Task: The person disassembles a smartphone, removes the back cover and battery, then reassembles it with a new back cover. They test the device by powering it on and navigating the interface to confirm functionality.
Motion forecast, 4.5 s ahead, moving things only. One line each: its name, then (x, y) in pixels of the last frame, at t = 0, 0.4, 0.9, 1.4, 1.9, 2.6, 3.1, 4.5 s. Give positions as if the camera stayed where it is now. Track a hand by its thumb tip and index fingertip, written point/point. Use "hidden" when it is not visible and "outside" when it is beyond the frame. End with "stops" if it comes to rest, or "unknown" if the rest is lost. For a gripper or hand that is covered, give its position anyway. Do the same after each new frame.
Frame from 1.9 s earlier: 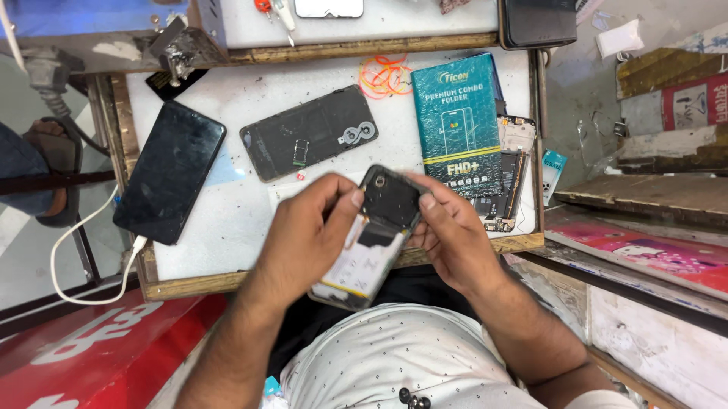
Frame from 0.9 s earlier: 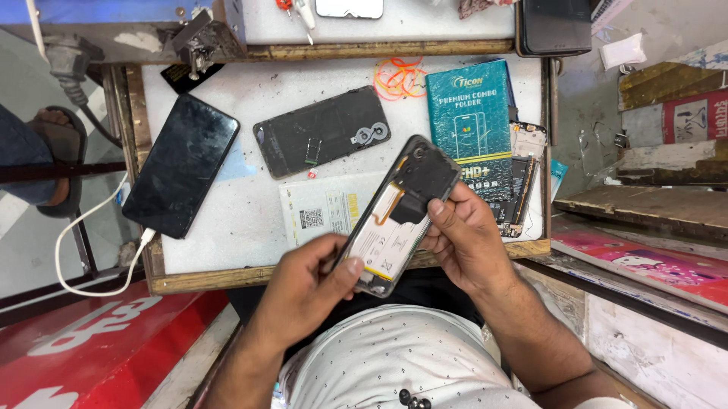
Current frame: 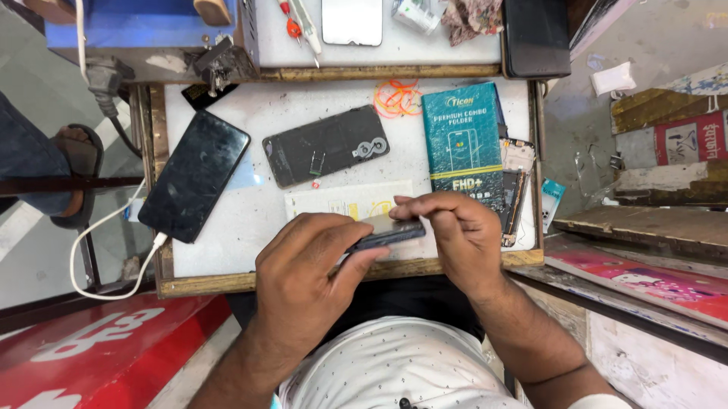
opened smartphone with loose replacement screen: (384, 234) (405, 217) (407, 214) (405, 196) (383, 229) (380, 181) (387, 203) (346, 183)
left hand: (388, 249)/(368, 221) (386, 240)/(378, 209) (388, 231)/(383, 207) (381, 214)/(370, 189) (355, 207)/(368, 202) (408, 240)/(349, 159) (408, 264)/(387, 168) (404, 220)/(323, 177)
right hand: (437, 213)/(415, 206) (443, 214)/(422, 199) (443, 214)/(425, 199) (428, 198)/(414, 183) (411, 203)/(410, 179) (389, 219)/(389, 203) (393, 240)/(398, 143) (385, 206)/(392, 195)

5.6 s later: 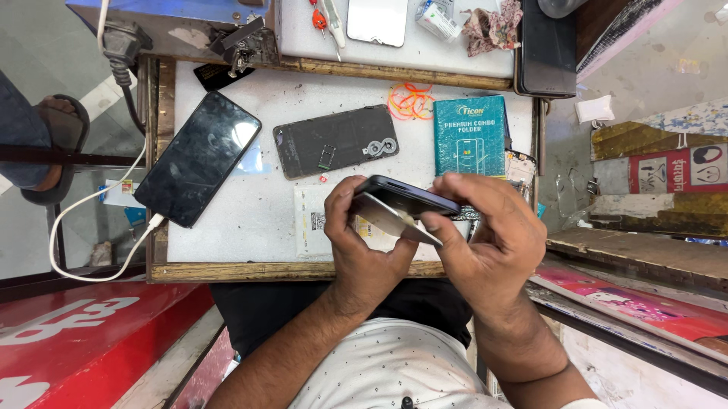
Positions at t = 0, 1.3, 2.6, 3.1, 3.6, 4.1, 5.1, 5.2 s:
opened smartphone with loose replacement screen: (405, 207) (388, 179) (344, 192) (348, 190) (431, 191) (424, 197) (417, 193) (418, 194)
left hand: (416, 224)/(350, 191) (401, 221)/(344, 171) (304, 203)/(322, 169) (314, 196)/(327, 182) (408, 229)/(393, 206) (400, 229)/(374, 237) (388, 257)/(376, 205) (392, 257)/(383, 212)
right hand: (429, 218)/(454, 189) (393, 209)/(390, 187) (405, 229)/(409, 209) (432, 233)/(413, 201) (462, 182)/(430, 176) (454, 186)/(421, 186) (444, 195)/(463, 145) (440, 196)/(448, 147)

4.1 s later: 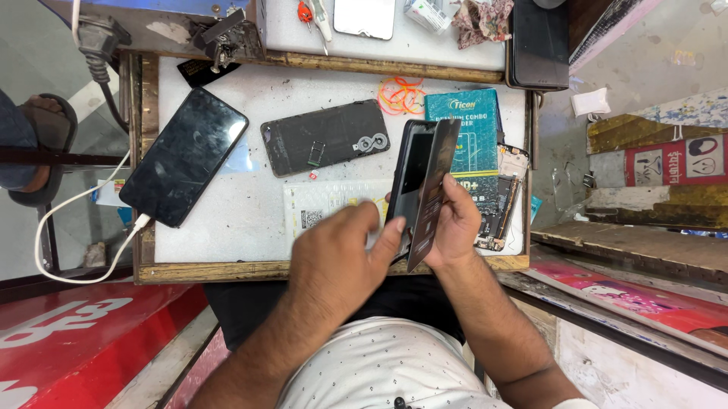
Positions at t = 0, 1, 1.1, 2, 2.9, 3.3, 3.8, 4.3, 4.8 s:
opened smartphone with loose replacement screen: (421, 191) (414, 187) (414, 187) (373, 204) (359, 203) (353, 196) (357, 196) (364, 196) (350, 195)
left hand: (395, 223)/(370, 231) (384, 251)/(373, 199) (388, 252)/(379, 206) (320, 204)/(395, 196) (310, 198)/(385, 199) (306, 197)/(382, 193) (310, 199)/(384, 193) (320, 198)/(390, 193) (301, 192)/(383, 191)
right hand: (452, 180)/(417, 180) (440, 188)/(460, 138) (436, 189)/(445, 140) (397, 206)/(407, 154) (417, 205)/(435, 153) (355, 250)/(397, 163) (385, 221)/(390, 169) (394, 221)/(400, 167) (385, 263)/(406, 178)

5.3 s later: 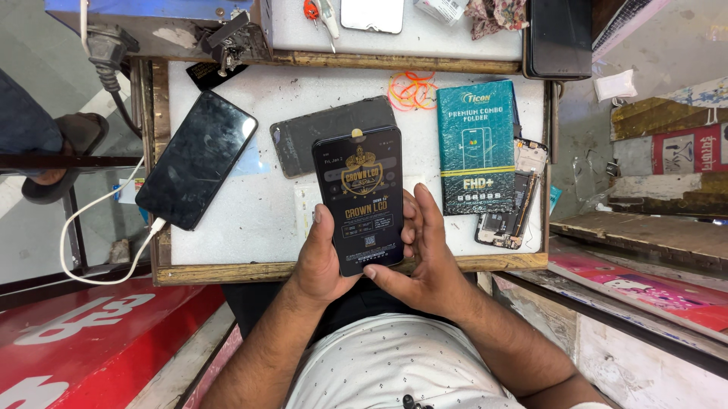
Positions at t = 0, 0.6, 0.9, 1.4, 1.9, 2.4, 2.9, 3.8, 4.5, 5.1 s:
opened smartphone with loose replacement screen: (362, 201) (372, 211) (367, 202) (367, 199) (366, 201) (357, 201) (368, 206) (388, 218) (374, 210) (371, 209)
left hand: (311, 206)/(402, 204) (327, 214)/(399, 203) (317, 204)/(391, 194) (323, 203)/(396, 192) (325, 217)/(397, 196) (307, 209)/(390, 195) (321, 210)/(402, 200) (340, 219)/(412, 209) (330, 205)/(396, 198) (328, 202)/(393, 200)
right hand: (368, 270)/(421, 183) (397, 212)/(409, 144) (420, 249)/(398, 221) (389, 242)/(412, 162) (377, 229)/(405, 164) (391, 248)/(409, 169) (384, 259)/(411, 160) (443, 152)/(409, 154) (402, 184)/(394, 149) (391, 213)/(406, 133)

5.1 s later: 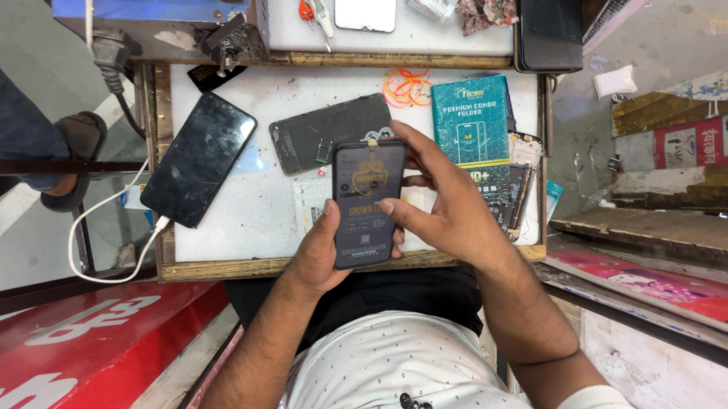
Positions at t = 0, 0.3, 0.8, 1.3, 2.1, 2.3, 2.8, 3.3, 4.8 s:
opened smartphone with loose replacement screen: (367, 204) (356, 198) (364, 202) (372, 204) (338, 196) (349, 201) (351, 197) (346, 197) (355, 200)
left hand: (325, 198)/(390, 195) (316, 197)/(379, 190) (324, 206)/(385, 197) (334, 210)/(392, 200) (294, 201)/(364, 179) (310, 208)/(373, 186) (309, 204)/(374, 183) (299, 198)/(368, 179) (313, 200)/(373, 186)
right hand: (388, 208)/(400, 128) (391, 209)/(406, 142) (389, 186)/(400, 135) (375, 179)/(398, 137) (361, 242)/(378, 170) (350, 221)/(401, 148) (359, 220)/(392, 150) (399, 233)/(383, 213) (386, 231)/(378, 189)

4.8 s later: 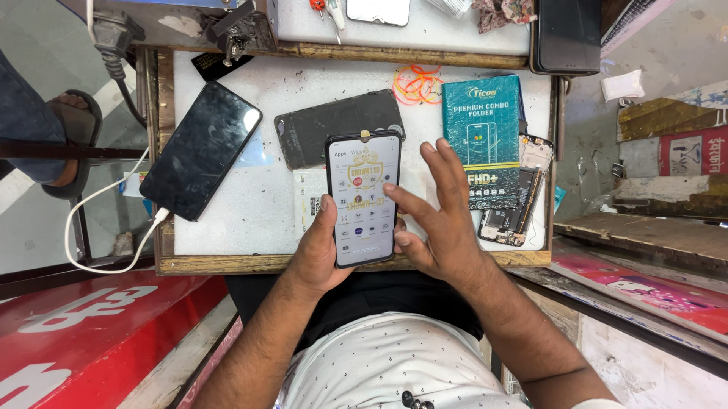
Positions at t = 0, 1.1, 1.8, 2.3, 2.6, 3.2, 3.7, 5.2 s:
right hand: (395, 232)/(388, 189) (401, 213)/(405, 160) (392, 212)/(384, 165) (399, 238)/(391, 200) (381, 282)/(373, 254) (395, 220)/(423, 160) (353, 227)/(407, 155) (403, 205)/(402, 152)

